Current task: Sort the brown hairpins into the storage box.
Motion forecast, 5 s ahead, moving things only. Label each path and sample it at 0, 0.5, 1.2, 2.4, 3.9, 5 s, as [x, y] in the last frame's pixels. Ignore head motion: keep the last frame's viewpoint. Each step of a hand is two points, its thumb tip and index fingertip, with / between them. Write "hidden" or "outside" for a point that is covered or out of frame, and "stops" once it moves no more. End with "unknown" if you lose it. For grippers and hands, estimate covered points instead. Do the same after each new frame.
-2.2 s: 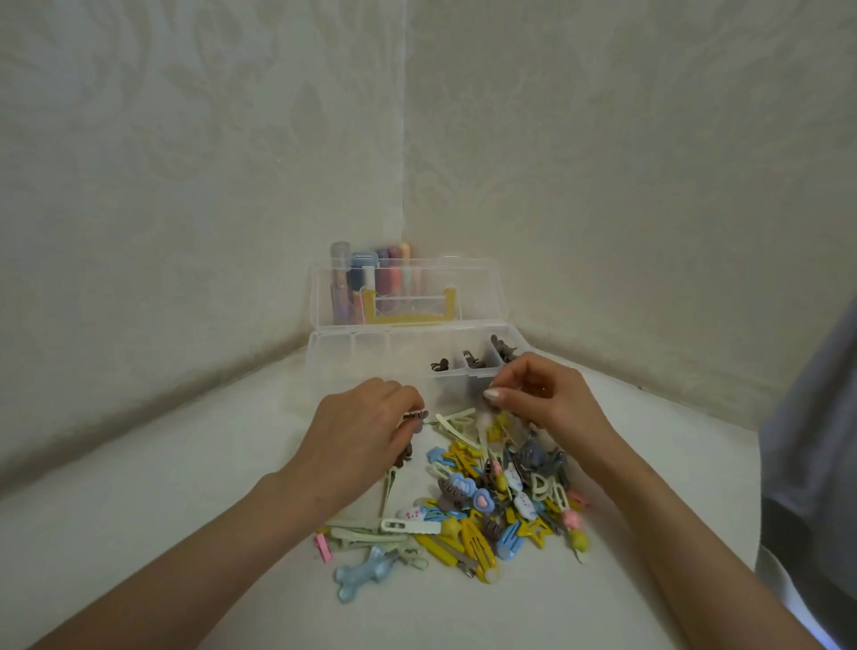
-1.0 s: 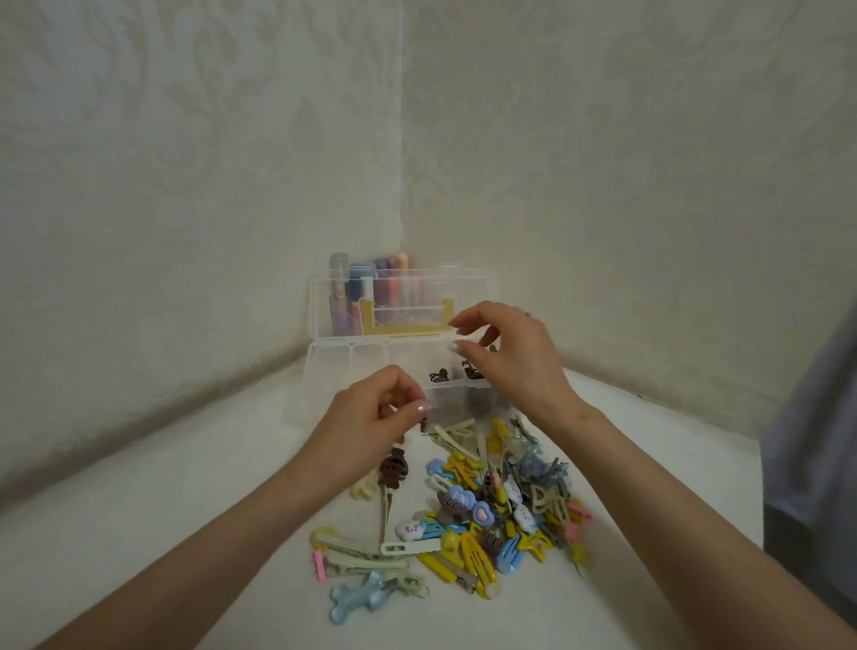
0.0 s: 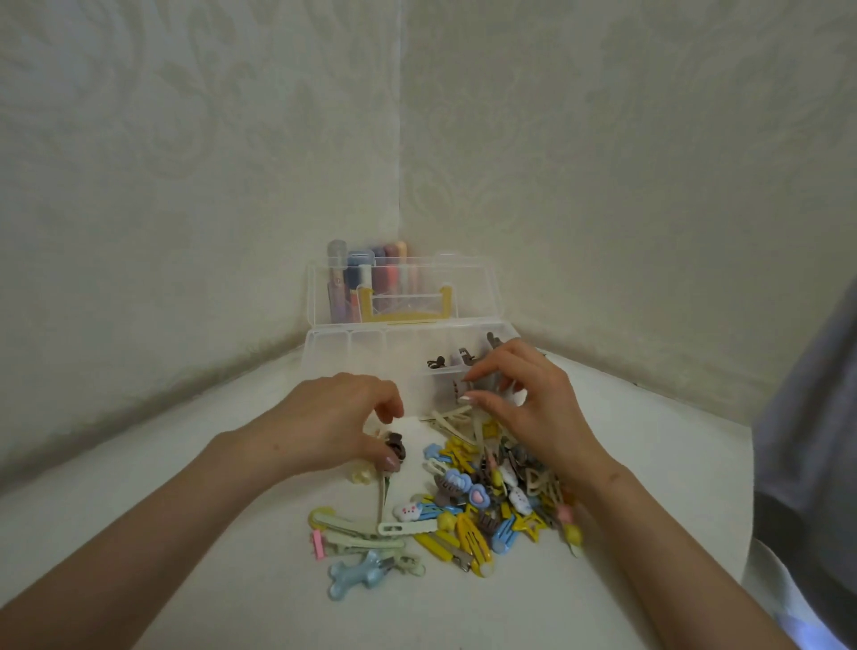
grey-brown claw clip: [463, 389] [466, 351] hidden hidden hidden hidden
dark brown claw clip: [395, 442] [398, 445] [415, 445] [423, 438] [480, 356] hidden
reddish-brown claw clip: hidden hidden hidden hidden [385, 453] [422, 413]
off-white claw clip: hidden hidden hidden [476, 372] [382, 438] [382, 438]
left hand: [404, 458]/[407, 412] [408, 460]/[407, 427] [417, 435]/[424, 422] [429, 413]/[420, 423] [388, 448]/[404, 429] [420, 415]/[419, 414]
right hand: [462, 394]/[467, 381] [469, 356]/[471, 347] [458, 412]/[451, 403] [486, 355]/[486, 373] [483, 366]/[486, 357] [458, 345]/[452, 326]

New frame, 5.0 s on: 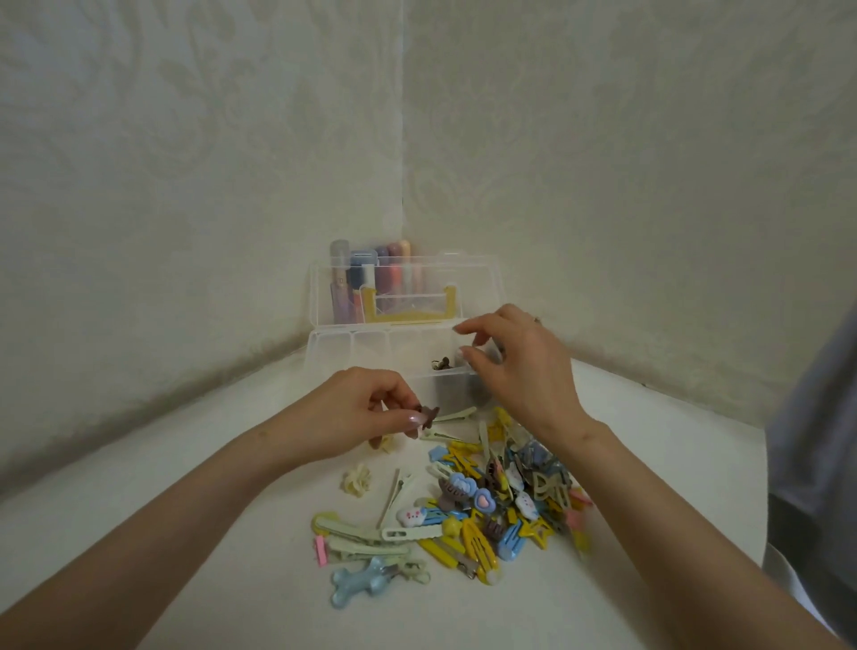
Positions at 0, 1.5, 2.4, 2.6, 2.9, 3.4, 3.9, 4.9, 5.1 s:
reddish-brown claw clip: [426, 417] [460, 341] hidden hidden hidden hidden hidden hidden hidden
light brown claw clip: [450, 495] [450, 495] [446, 462] [444, 424] [447, 426] [479, 387] [453, 324] hidden hidden
small brown claw clip: hidden hidden hidden hidden hidden [488, 472] [488, 472] [485, 470] [457, 456]
left hand: [425, 417]/[423, 416] [412, 402]/[416, 409] [454, 453]/[441, 446] [438, 415]/[434, 425] [442, 416]/[438, 425] [426, 404]/[423, 417] [423, 399]/[419, 414] [500, 484]/[509, 456] [476, 468]/[477, 453]
right hand: [463, 346]/[457, 326] [463, 346]/[467, 339] [478, 397]/[475, 399] [456, 423]/[452, 403] [450, 431]/[447, 405] [476, 398]/[481, 379] [452, 332]/[458, 319] [510, 404]/[498, 399] [511, 403]/[502, 400]

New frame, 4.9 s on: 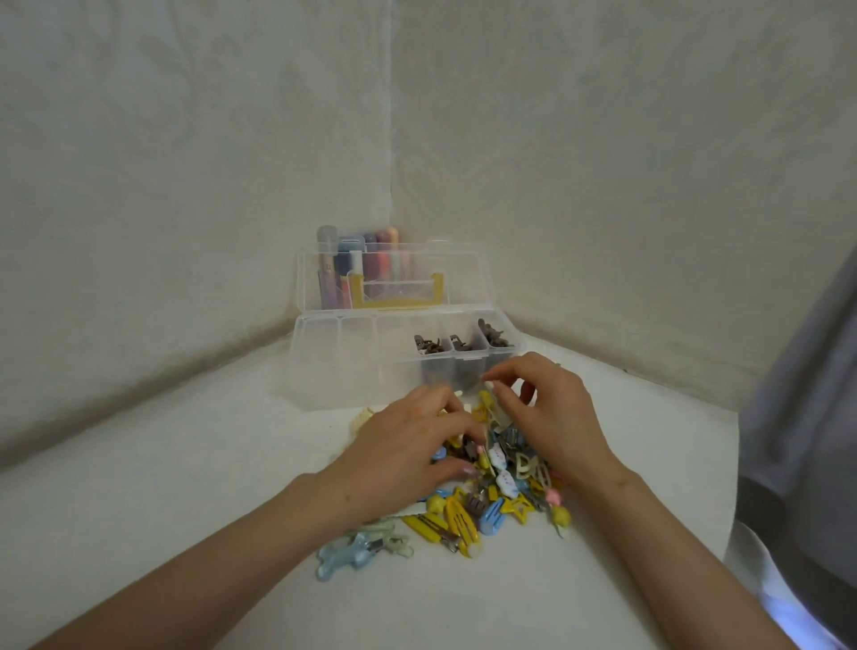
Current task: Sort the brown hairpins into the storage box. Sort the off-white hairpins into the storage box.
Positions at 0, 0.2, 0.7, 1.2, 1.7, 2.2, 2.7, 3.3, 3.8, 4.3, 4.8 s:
small brown claw clip: [469, 450] [442, 437] [426, 441] [423, 353] [430, 344] hidden hidden hidden hidden hidden hidden
brown claw clip: [474, 504] [474, 504] [474, 504] [474, 504] [474, 504] [478, 505] [449, 430] [434, 326] [426, 343] hidden hidden
blue candy hair clip: [443, 456] [443, 456] [443, 456] [443, 456] [443, 456] [443, 456] [443, 456] [443, 456] [443, 456] [443, 456] [426, 438]
pile of colorful hair clips: [475, 496] [475, 496] [475, 496] [475, 496] [475, 496] [475, 496] [475, 496] [475, 496] [475, 496] [465, 482] [482, 465]
left hand: [483, 464]/[492, 437] [460, 448]/[461, 434] [441, 457]/[444, 438] [428, 359]/[426, 349] [421, 331]/[423, 326] [493, 513]/[492, 482] [448, 424]/[443, 421] [440, 317]/[429, 323] [403, 409]/[396, 371] [406, 532]/[406, 432] [470, 476]/[453, 405]
right hand: [495, 387]/[483, 383] [496, 386]/[487, 383] [498, 383]/[490, 385] [498, 383]/[488, 385] [500, 385]/[490, 385] [505, 383]/[497, 385] [511, 381]/[503, 384] [509, 382]/[501, 386] [516, 380]/[507, 383] [540, 387]/[527, 390] [513, 397]/[499, 397]

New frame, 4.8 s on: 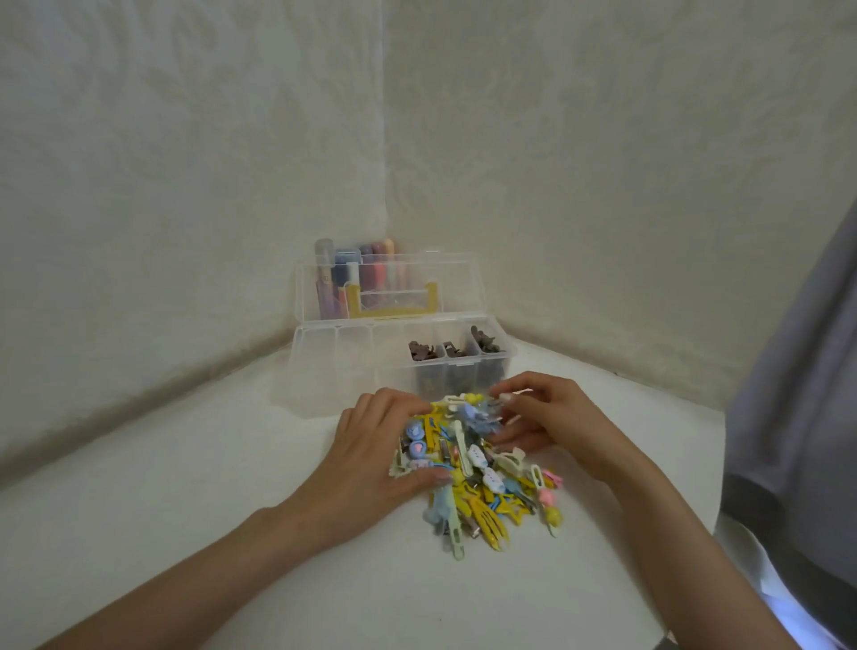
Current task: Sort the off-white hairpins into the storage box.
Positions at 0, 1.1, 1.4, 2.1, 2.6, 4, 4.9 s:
off-white claw clip: [340, 465] [340, 465] [340, 465] [340, 465] hidden [364, 346] hidden
off-white claw clip: hidden [509, 428] [511, 398] [486, 369] [428, 331] [424, 374] [424, 374]
pile of colorful hair clips: [473, 466] [440, 456] stops
left hand: [459, 476]/[445, 409] [414, 395]/[410, 385] [394, 385]/[399, 383] [378, 371]/[384, 373] [385, 417]/[377, 405] [372, 350]/[370, 346] [380, 379]/[380, 384]
right hand: [504, 400]/[490, 401] [501, 413]/[502, 411] [515, 385]/[513, 379] [503, 367]/[497, 355] [443, 321]/[429, 310] [480, 329]/[483, 344] [479, 312]/[488, 315]

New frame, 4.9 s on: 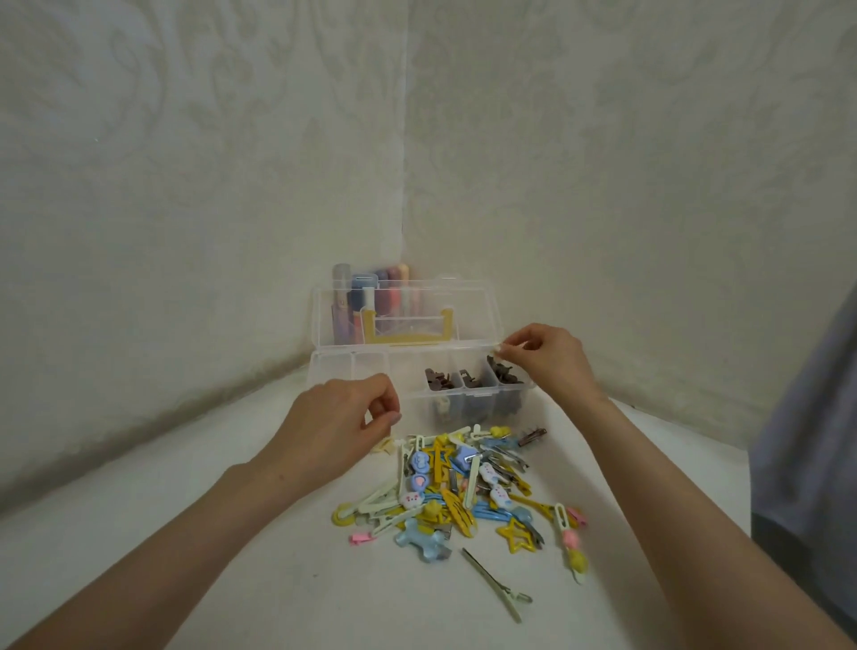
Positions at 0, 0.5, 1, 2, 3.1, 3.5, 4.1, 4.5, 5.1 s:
off-white claw clip: [384, 445] [394, 437] [381, 436] [417, 430] [494, 353] [501, 361] stops
blue candy hair clip: [419, 470] [419, 470] [419, 470] [419, 470] [419, 470] [419, 470] [419, 470] [428, 477] [430, 452]
left hand: [398, 409]/[398, 414] [402, 423]/[404, 417] [397, 423]/[398, 406] [423, 411]/[423, 418] [389, 388]/[391, 397] [400, 407]/[400, 415] [394, 398]/[391, 390] [372, 404]/[368, 399] [388, 405]/[387, 396]
right hand: [496, 341]/[505, 344] [499, 346]/[503, 346] [503, 342]/[505, 339] [468, 401]/[464, 386] [491, 364]/[499, 354] [512, 366]/[508, 359] [453, 432]/[441, 426] [436, 480]/[417, 469] [426, 455]/[431, 450]

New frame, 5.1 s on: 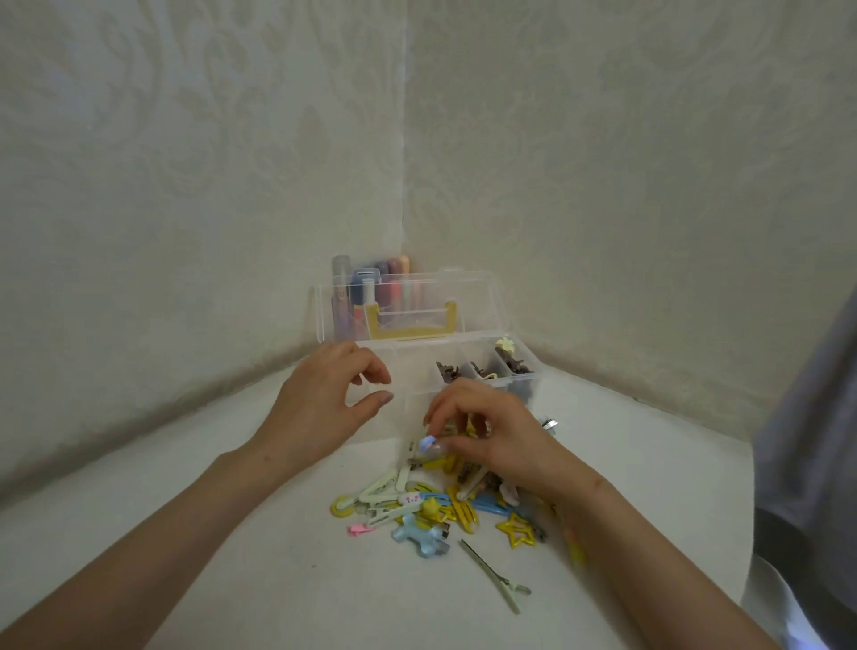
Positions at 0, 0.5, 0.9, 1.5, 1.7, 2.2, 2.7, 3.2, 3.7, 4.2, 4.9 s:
blue candy hair clip: [428, 444] [460, 404] [449, 404] [400, 367] [411, 361] hidden hidden hidden hidden hidden hidden
pink and yellow beaded hair clip: [474, 475] [474, 475] [474, 475] [467, 482] [465, 484] [457, 459] [419, 452] [425, 449] [423, 453] [439, 396] [419, 388]
long off-white hair clip: [404, 469] [404, 469] [404, 469] [404, 469] [404, 469] [404, 469] [405, 470] [405, 471] [406, 471] [403, 464] [395, 397]
left hand: [388, 396]/[386, 387] [431, 412]/[425, 400] [428, 403]/[428, 401] [379, 343]/[380, 344] [399, 322]/[402, 328] [395, 365]/[395, 358] [426, 430]/[414, 418] [409, 438]/[420, 411] [423, 445]/[416, 432] [414, 419]/[399, 429] [377, 363]/[373, 378]
right hand: [425, 447]/[431, 441] [459, 400]/[448, 384] [462, 400]/[462, 390] [456, 500]/[452, 466] [464, 504]/[449, 473] [464, 461]/[442, 445] [450, 431]/[443, 424] [432, 468]/[443, 456] [425, 462]/[439, 457] [462, 411]/[469, 418] [476, 375]/[484, 391]

